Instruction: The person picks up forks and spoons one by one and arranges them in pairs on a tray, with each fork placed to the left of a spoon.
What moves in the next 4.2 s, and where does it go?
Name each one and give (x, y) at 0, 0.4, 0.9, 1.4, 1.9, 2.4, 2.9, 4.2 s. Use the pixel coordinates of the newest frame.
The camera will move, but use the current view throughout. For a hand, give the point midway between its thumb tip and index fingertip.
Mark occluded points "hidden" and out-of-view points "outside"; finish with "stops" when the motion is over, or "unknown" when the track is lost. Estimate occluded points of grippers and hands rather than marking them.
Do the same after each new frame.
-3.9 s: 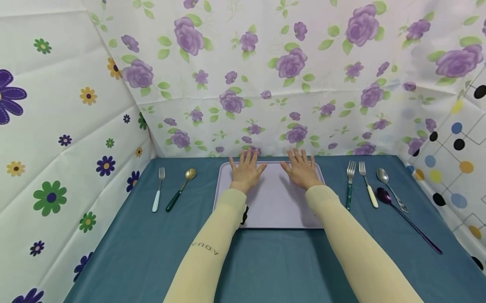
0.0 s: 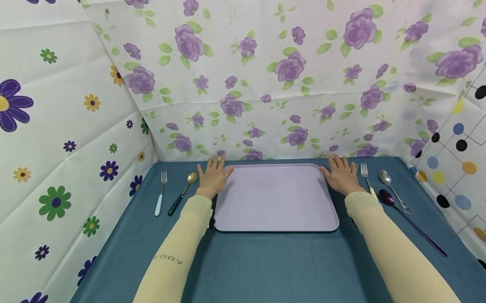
left hand: (226, 161) (225, 162) (224, 165) (223, 168) (222, 169) (221, 171) (220, 173) (220, 179)
right hand: (319, 161) (322, 162) (326, 163) (333, 164) (337, 168) (340, 174) (342, 176) (343, 180)

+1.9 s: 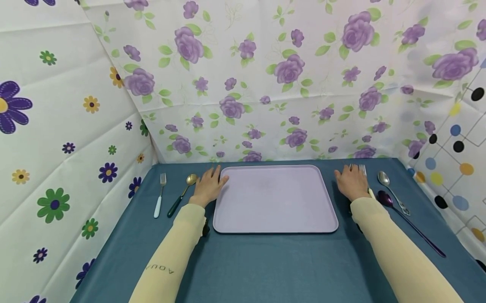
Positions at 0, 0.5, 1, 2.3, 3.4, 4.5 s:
left hand: (221, 170) (220, 172) (220, 174) (219, 180) (219, 182) (218, 185)
right hand: (336, 169) (339, 175) (341, 177) (342, 181) stops

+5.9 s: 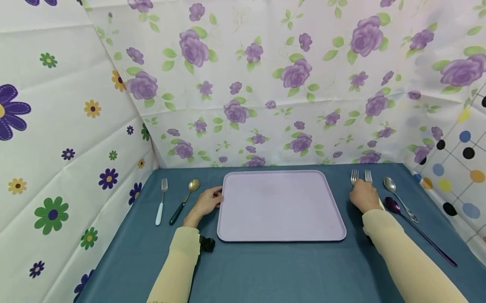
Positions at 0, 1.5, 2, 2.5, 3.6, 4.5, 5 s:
dark green-handled fork: (358, 194) (350, 190) (346, 190) (339, 190) (321, 190) (312, 190) (305, 189)
right hand: (350, 191) (341, 180) (335, 178) (328, 176) (312, 178) (303, 177) (295, 176)

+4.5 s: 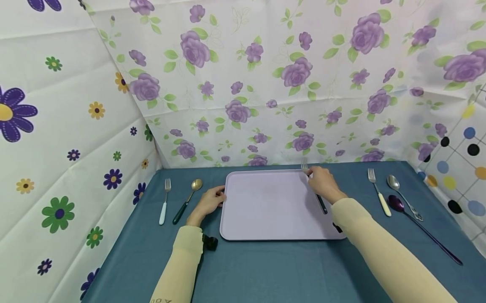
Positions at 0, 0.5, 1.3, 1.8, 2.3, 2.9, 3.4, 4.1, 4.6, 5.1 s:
dark green-handled fork: (314, 189) (307, 188) (299, 189) (292, 190) (288, 191) (282, 192) (278, 193) (271, 195) (268, 196) (264, 195)
right hand: (305, 176) (297, 175) (290, 178) (284, 179) (280, 182) (274, 183) (269, 183) (263, 185) (259, 186) (255, 186)

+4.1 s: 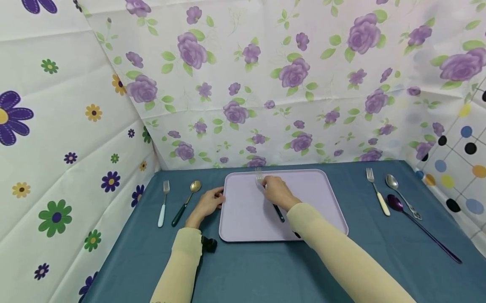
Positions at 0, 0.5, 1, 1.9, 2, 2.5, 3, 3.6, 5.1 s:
dark green-handled fork: (270, 195) (267, 197) (263, 196) (252, 202) (252, 202) (246, 203) (243, 204) (239, 205) (233, 204)
right hand: (262, 186) (258, 187) (254, 187) (244, 192) (243, 193) (239, 197) (236, 199) (234, 199) (232, 200)

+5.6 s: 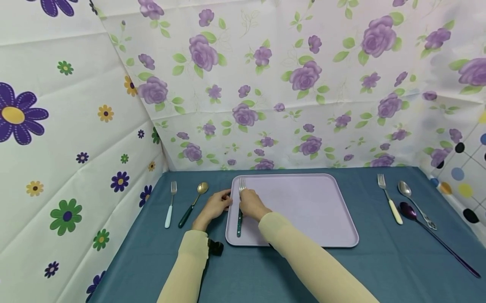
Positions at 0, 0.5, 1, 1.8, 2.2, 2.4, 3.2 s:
right hand: (239, 203) (243, 194) (256, 190) (282, 182) (293, 181) (300, 180) (326, 179)

